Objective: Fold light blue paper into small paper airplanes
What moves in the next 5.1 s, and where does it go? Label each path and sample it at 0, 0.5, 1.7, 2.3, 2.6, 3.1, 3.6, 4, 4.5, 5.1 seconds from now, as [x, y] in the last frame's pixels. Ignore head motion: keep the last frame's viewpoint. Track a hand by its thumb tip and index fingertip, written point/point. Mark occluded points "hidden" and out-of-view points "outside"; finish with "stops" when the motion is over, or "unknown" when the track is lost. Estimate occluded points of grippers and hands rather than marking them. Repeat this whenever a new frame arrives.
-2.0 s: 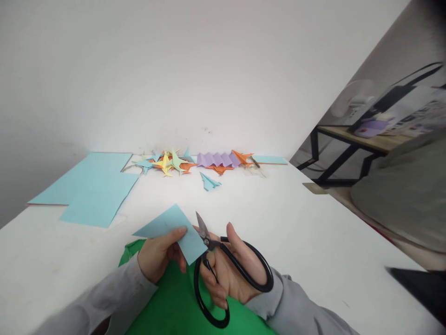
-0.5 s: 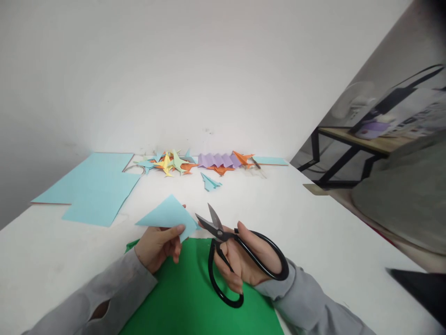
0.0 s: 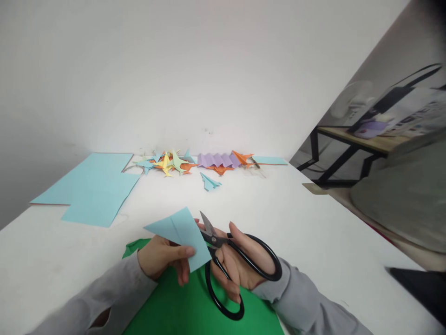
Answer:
black-handled scissors: [227, 256] [235, 260] [231, 270] [226, 267] [226, 263] [228, 266] [227, 262] [227, 267] [227, 262] [225, 263]
light blue folding paper: [181, 234] [184, 236] [184, 262] [183, 259] [182, 255] [183, 260] [183, 259] [184, 266] stops
left hand: [196, 249]/[203, 238] [192, 250]/[195, 266] [188, 260]/[193, 270] [189, 251]/[194, 261] [187, 246]/[198, 246] [190, 250]/[195, 261] [188, 247]/[191, 260] [192, 256]/[199, 267] [192, 253]/[195, 268] [194, 251]/[200, 265]
right hand: [224, 218]/[193, 225] [230, 217]/[195, 244] [219, 229]/[194, 266] [221, 227]/[189, 247] [224, 225]/[190, 241] [222, 226]/[190, 245] [222, 227]/[190, 243] [219, 230]/[188, 250] [219, 227]/[188, 243] [218, 230]/[185, 246]

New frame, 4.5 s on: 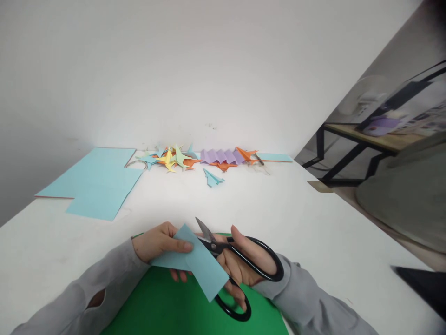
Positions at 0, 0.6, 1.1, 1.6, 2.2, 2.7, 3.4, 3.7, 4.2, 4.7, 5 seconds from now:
black-handled scissors: [230, 257] [228, 257] [229, 255] [228, 258] [228, 256] [236, 238] [243, 205] [249, 206] [256, 210] stops
light blue folding paper: [187, 258] [188, 261] [188, 258] [188, 263] [188, 262] [188, 259] [190, 230] [192, 229] [195, 229] [196, 235] [192, 232]
left hand: [195, 247]/[198, 262] [197, 245]/[203, 259] [195, 242]/[198, 259] [196, 247]/[199, 263] [197, 247]/[199, 263] [196, 243]/[198, 261] [190, 224]/[190, 233] [193, 233]/[193, 230] [198, 235]/[198, 230] [190, 219]/[191, 234] [186, 214]/[195, 222]
right hand: [222, 223]/[191, 237] [221, 225]/[188, 240] [226, 221]/[191, 234] [221, 224]/[189, 237] [224, 222]/[190, 240] [240, 208]/[207, 229] [241, 215]/[247, 199] [247, 211]/[251, 200] [213, 228]/[214, 230] [220, 220]/[208, 229] [212, 244]/[203, 221]

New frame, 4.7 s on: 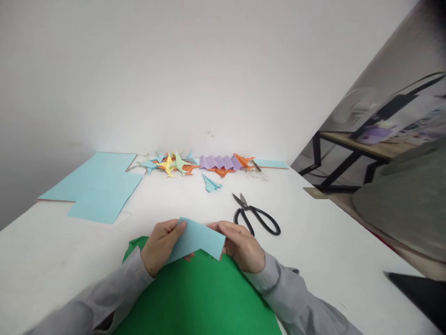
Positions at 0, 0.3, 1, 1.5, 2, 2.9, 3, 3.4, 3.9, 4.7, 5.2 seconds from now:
light blue folding paper: [194, 238] [190, 235] [196, 239] [197, 240] [195, 238] [196, 229] stops
light blue paper strip: hidden [202, 233] hidden hidden [32, 235] stops
left hand: [189, 222]/[190, 237] [185, 217]/[194, 225] unknown
right hand: [217, 223]/[206, 232] [210, 247]/[201, 224] [211, 229]/[208, 229] [212, 230]/[208, 229] [210, 231]/[208, 229] [210, 234]/[205, 221] [209, 234]/[206, 220] [210, 234]/[205, 220] [210, 233]/[206, 221] [209, 234]/[206, 220] [215, 230]/[207, 221]

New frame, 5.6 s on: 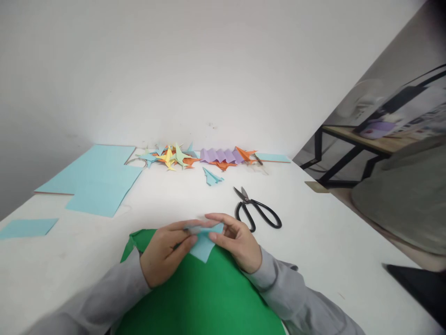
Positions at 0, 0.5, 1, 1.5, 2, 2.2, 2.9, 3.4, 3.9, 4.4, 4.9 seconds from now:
light blue folding paper: [203, 239] [197, 236] [196, 235] [195, 223] [203, 224] [202, 219] [198, 224] [198, 223] [199, 229] [199, 234] [199, 234]
left hand: [194, 236]/[206, 243] [193, 239]/[195, 216] [191, 239]/[193, 214] [190, 231]/[189, 209] [197, 276]/[207, 222] [196, 235]/[201, 237] [192, 224]/[191, 225] [195, 230]/[194, 228] [194, 225]/[186, 215] [194, 228]/[194, 231] [195, 228]/[193, 232]
right hand: [209, 235]/[205, 217] [211, 226]/[215, 236] [224, 212]/[224, 220] [211, 235]/[202, 223] [210, 238]/[207, 226] [210, 231]/[207, 233] [209, 230]/[216, 235] [222, 234]/[210, 216] [210, 226]/[209, 234] [208, 229]/[207, 232] [207, 229]/[205, 231]

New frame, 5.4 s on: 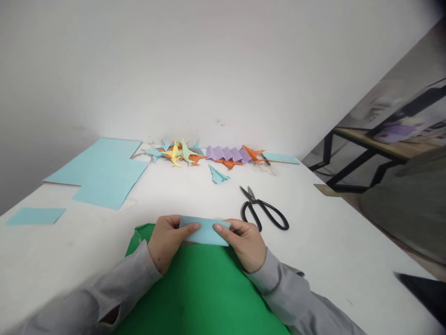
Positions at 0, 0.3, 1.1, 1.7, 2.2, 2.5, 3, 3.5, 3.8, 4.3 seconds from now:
left hand: [202, 225]/[200, 228] [200, 222]/[199, 227] [199, 224]/[198, 228] [200, 224]/[198, 229] [205, 228]/[197, 234] [210, 241]/[204, 233] [209, 244]/[207, 237] [206, 242]/[204, 242] [204, 241]/[203, 243] [203, 235]/[199, 235]
right hand: [214, 226]/[213, 231] [217, 223]/[218, 233] [218, 222]/[219, 233] [217, 222]/[220, 233] [211, 233]/[215, 234] [210, 234]/[215, 237] [213, 230]/[218, 233] [207, 242]/[213, 239] [208, 242]/[213, 241] [210, 238]/[217, 236]

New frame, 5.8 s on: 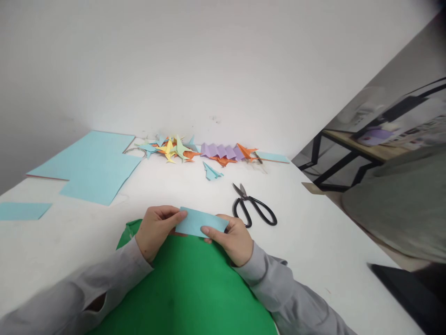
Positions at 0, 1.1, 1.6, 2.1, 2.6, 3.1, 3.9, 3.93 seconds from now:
left hand: [189, 214]/[187, 220] [200, 233]/[196, 237] [200, 238]/[199, 235] [200, 232]/[196, 234] [198, 226]/[192, 224] [198, 226]/[192, 224] [200, 230]/[196, 233] [200, 230]/[195, 233]
right hand: [202, 228]/[208, 235] [199, 236]/[206, 239] [199, 236]/[206, 237] [198, 236]/[204, 236] [204, 223]/[205, 229] [203, 223]/[204, 230] [198, 233]/[204, 234] [198, 232]/[204, 234]

